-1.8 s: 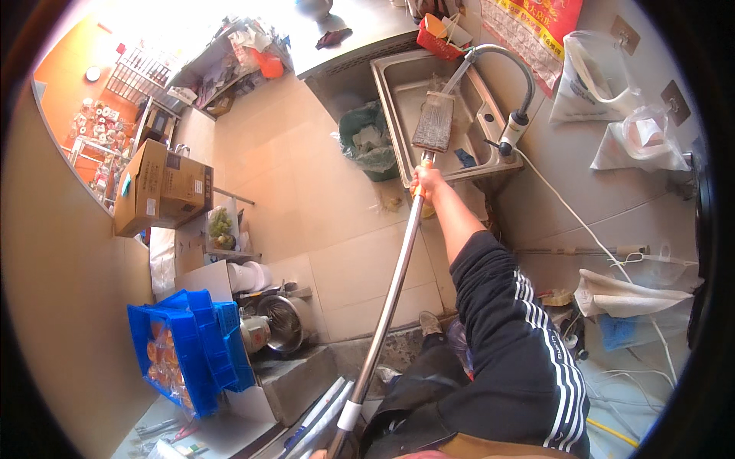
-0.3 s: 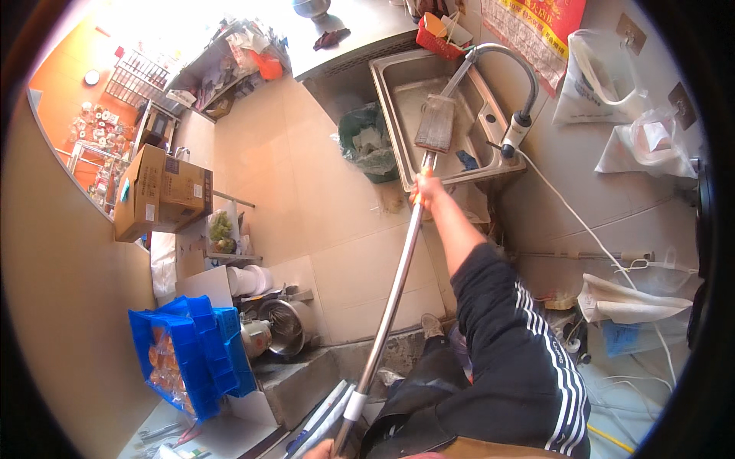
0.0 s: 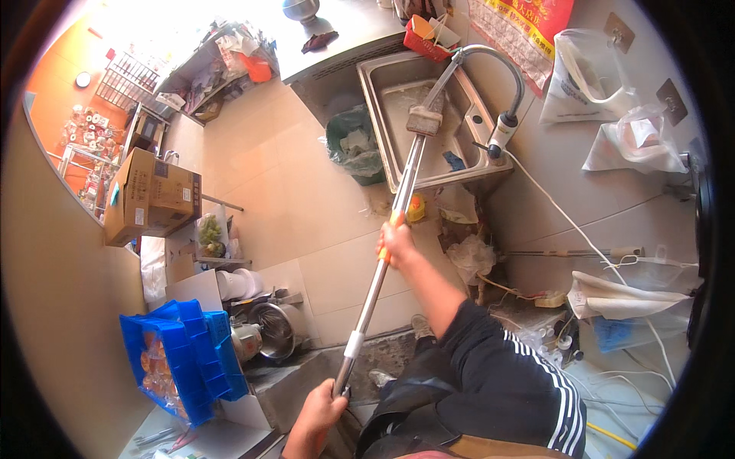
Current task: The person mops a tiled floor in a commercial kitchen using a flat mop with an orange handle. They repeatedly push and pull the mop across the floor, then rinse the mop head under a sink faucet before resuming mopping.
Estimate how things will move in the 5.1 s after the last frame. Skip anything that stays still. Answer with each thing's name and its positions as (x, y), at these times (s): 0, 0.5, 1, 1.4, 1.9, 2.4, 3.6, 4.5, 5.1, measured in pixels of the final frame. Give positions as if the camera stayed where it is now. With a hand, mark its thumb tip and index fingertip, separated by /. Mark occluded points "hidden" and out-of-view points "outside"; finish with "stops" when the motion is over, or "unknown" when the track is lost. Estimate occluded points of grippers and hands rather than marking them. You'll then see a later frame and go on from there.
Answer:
flat mop with metal pole and orange grips: (380, 273) (384, 274) (396, 236) (384, 262) (398, 236) (403, 228) (401, 240) (389, 285) (385, 280)
left hand: (341, 400)/(336, 398) (346, 412)/(341, 408) (344, 445)/(340, 435) (364, 371)/(360, 368) (349, 432)/(345, 423) (356, 440)/(357, 426) outside/(351, 451) (353, 437)/(349, 434) outside/(338, 458)
right hand: (382, 226)/(383, 231) (384, 221)/(386, 226) (397, 174)/(397, 181) (379, 243)/(381, 250) (398, 177)/(400, 182) (466, 137)/(465, 145) (400, 171)/(401, 176) (389, 214)/(392, 219) (391, 202)/(392, 207)

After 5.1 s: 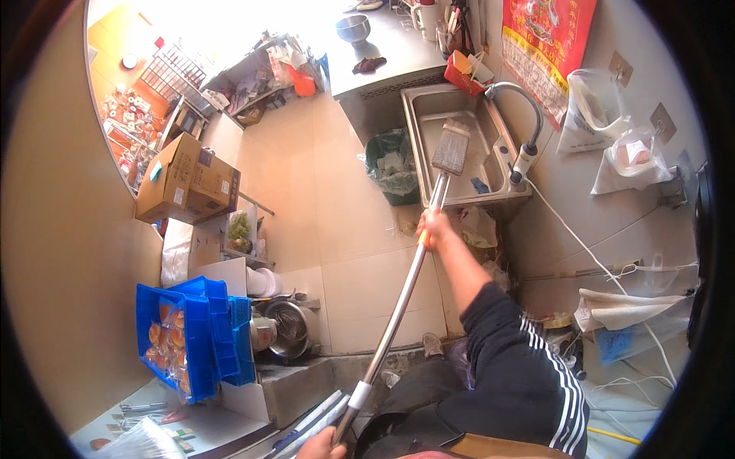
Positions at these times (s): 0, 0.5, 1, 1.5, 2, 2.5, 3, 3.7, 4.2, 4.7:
flat mop with metal pole and orange grips: (415, 270) (392, 305) (397, 309) (403, 346) (407, 275) (307, 350) (382, 304) (421, 314) (463, 378) (486, 362)
left hand: (341, 441)/(345, 439) (361, 402)/(353, 399) (350, 440)/(352, 439) outside outside outside outside unknown
right hand: (423, 210)/(423, 214) (392, 272)/(394, 275) (405, 243)/(408, 246) (441, 167)/(442, 172) (446, 147)/(453, 149) (418, 183)/(420, 188) (425, 189)/(424, 192) (421, 210)/(421, 209) (454, 287)/(453, 290) (487, 306)/(488, 305)

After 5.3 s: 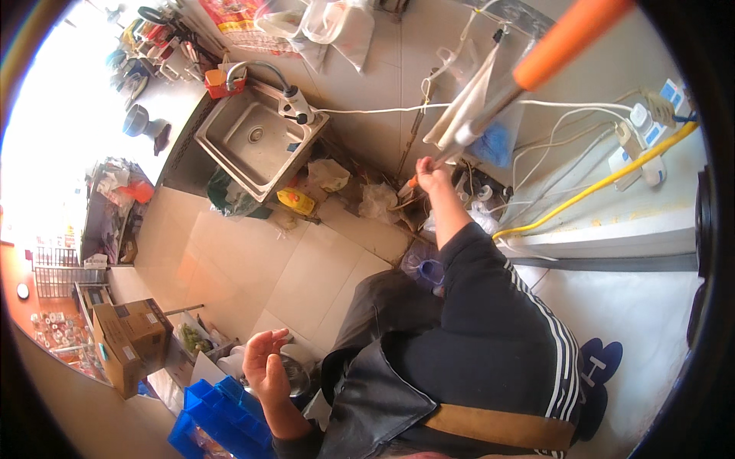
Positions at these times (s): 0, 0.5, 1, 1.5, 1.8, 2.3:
flat mop with metal pole and orange grips: (448, 153) (468, 152) (460, 158) (453, 149) stops
left hand: (272, 354)/(266, 331) (285, 358)/(280, 339) (297, 358)/(291, 338) (306, 358)/(302, 341) (311, 361)/(307, 344) (320, 362)/(316, 349)
right hand: (434, 156)/(432, 155) (455, 150)/(452, 148) (448, 157)/(444, 154) (447, 158)/(444, 155) (440, 159)/(445, 160) (428, 170)/(426, 174)

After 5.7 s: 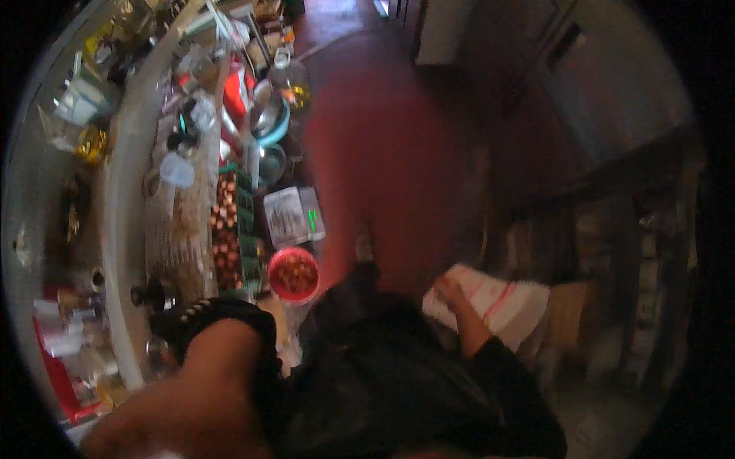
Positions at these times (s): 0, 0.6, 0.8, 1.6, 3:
right hand: (436, 284)/(437, 281) (474, 211)/(473, 215) (469, 151)/(468, 155) (420, 54)/(420, 56) outside

